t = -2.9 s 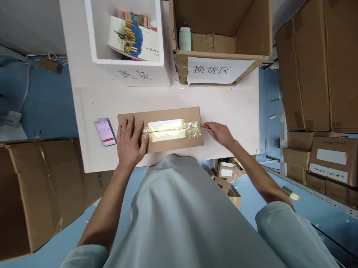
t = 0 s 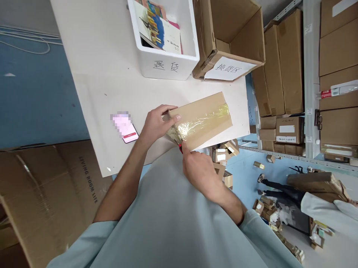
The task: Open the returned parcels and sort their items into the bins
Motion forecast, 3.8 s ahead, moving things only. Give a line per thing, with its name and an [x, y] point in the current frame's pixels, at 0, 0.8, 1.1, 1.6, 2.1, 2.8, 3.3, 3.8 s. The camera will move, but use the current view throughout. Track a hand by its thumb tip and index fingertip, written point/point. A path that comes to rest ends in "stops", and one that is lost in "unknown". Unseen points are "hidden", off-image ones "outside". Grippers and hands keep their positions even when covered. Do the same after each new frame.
long brown cardboard parcel box: [200, 121] [200, 120] [200, 120] [200, 120] [199, 120] [205, 115] [198, 115] [197, 116]
red and black utility knife: [181, 148] [184, 139] [183, 137] [177, 133] [194, 145] [230, 122] [225, 118] [225, 122]
left hand: [180, 117]/[178, 109] [180, 117]/[179, 109] [180, 116]/[179, 109] [180, 117]/[178, 110] [179, 115]/[173, 105] [222, 115]/[221, 103] [228, 114]/[226, 110] [228, 114]/[226, 111]
right hand: [191, 159]/[185, 140] [192, 154]/[188, 133] [193, 154]/[187, 134] [188, 153]/[182, 131] [207, 152]/[202, 136] [237, 124]/[231, 121] [234, 123]/[230, 114] [233, 128]/[228, 117]

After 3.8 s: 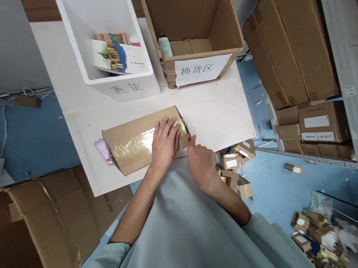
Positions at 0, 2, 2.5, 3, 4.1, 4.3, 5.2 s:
long brown cardboard parcel box: [145, 139] [164, 124] [151, 136] [151, 137] [156, 149] [155, 140] [150, 146]
red and black utility knife: [190, 138] [201, 142] stops
left hand: [180, 132]/[183, 126] [129, 140]/[130, 133] [107, 148]/[114, 145] [104, 147]/[119, 153] [135, 176]/[117, 159] [142, 170]/[115, 156] [144, 163]/[140, 148]
right hand: [190, 148]/[188, 132] [198, 128]/[202, 121] [187, 126]/[192, 123] [187, 128]/[193, 125] [181, 117]/[182, 105] [173, 99]/[180, 101] [180, 142]/[182, 122]

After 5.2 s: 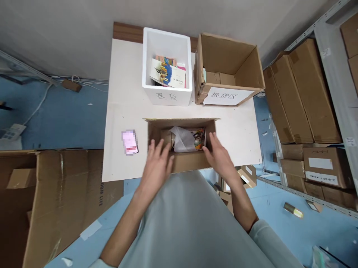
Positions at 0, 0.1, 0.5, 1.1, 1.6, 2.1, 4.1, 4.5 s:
dark paperback with fantasy cover: [197, 139] [197, 139] [197, 139] [199, 136] [193, 133] [195, 122] [235, 151] [233, 151]
white foam wrapping sheet: [182, 139] [182, 139] [182, 139] [177, 137] [171, 136] [169, 140] [233, 153] [232, 154]
left hand: [173, 156]/[171, 144] [162, 155]/[160, 142] [179, 151]/[178, 141] [203, 149]/[199, 141] [187, 140]/[191, 134] [190, 129]/[195, 120] [242, 151]/[238, 144] [174, 147]/[153, 135]
right hand: [204, 147]/[209, 132] [209, 153]/[217, 133] [208, 159]/[215, 134] [207, 159]/[214, 134] [207, 157]/[214, 135] [179, 148]/[179, 146] [245, 157]/[246, 156] [227, 156]/[221, 148]

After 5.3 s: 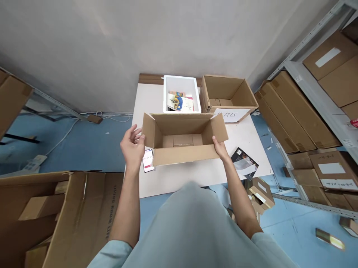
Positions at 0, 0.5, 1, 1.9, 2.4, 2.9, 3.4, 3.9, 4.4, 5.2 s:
long brown cardboard parcel box: [183, 137] [171, 133] [167, 129] stops
dark paperback with fantasy cover: [244, 165] [244, 165] [244, 165] [240, 159] [228, 161] stops
white foam wrapping sheet: [243, 167] [243, 167] [243, 167] [238, 163] [223, 163] [222, 159] [219, 146] [197, 134] [173, 133] [176, 133]
right hand: [213, 135]/[214, 133] [210, 140]/[207, 137] [238, 169]/[241, 163] [243, 163]/[248, 155] [232, 167]/[237, 165] [234, 167]/[238, 160] [224, 157]/[223, 152] [206, 142]/[205, 129] [181, 135]/[179, 127] [236, 171]/[236, 171]

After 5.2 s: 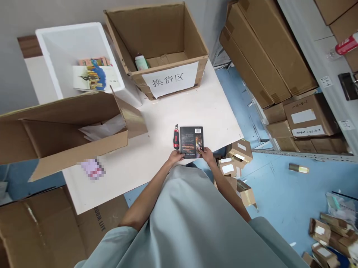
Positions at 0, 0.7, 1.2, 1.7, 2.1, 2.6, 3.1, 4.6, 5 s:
dark paperback with fantasy cover: [191, 141] [190, 124] [161, 127] [148, 128] [167, 126] [164, 130] [173, 128] [155, 129] [165, 131]
left hand: [187, 154]/[184, 154] [169, 137]/[170, 130] [115, 139]/[131, 131] [129, 150]/[132, 138] [140, 149]/[135, 131] [121, 154]/[136, 143] [173, 155]/[171, 140] [95, 162]/[86, 158] [96, 161]/[102, 149]
right hand: [200, 150]/[201, 149] [208, 122]/[198, 133] [171, 136]/[169, 118] [144, 141]/[150, 124] [151, 133]/[157, 130] [162, 129]/[163, 121] [164, 133]/[167, 131] [154, 142]/[156, 120] [153, 144]/[159, 135]

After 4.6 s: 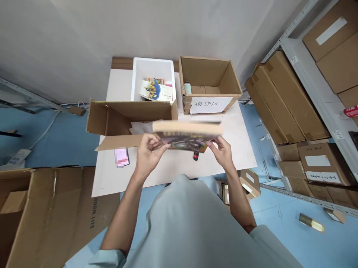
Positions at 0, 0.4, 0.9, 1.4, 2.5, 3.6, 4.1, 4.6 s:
long brown cardboard parcel box: [133, 123] [133, 123] [133, 123] [133, 123] [141, 128] [275, 217] [263, 240] [263, 240]
dark paperback with fantasy cover: [187, 136] [194, 140] [196, 139] [194, 150] [161, 87] stops
left hand: [170, 145]/[159, 141] [174, 143]/[171, 138] [174, 139]/[174, 148] [163, 162]/[159, 142] [97, 127]/[109, 129] [292, 207]/[286, 201] [257, 212]/[248, 203] [187, 200]/[186, 190]
right hand: [207, 142]/[208, 128] [210, 143]/[210, 139] [219, 143]/[213, 152] [199, 155]/[198, 146] [165, 121]/[165, 124] outside [286, 253]/[277, 245] [216, 202]/[213, 196]

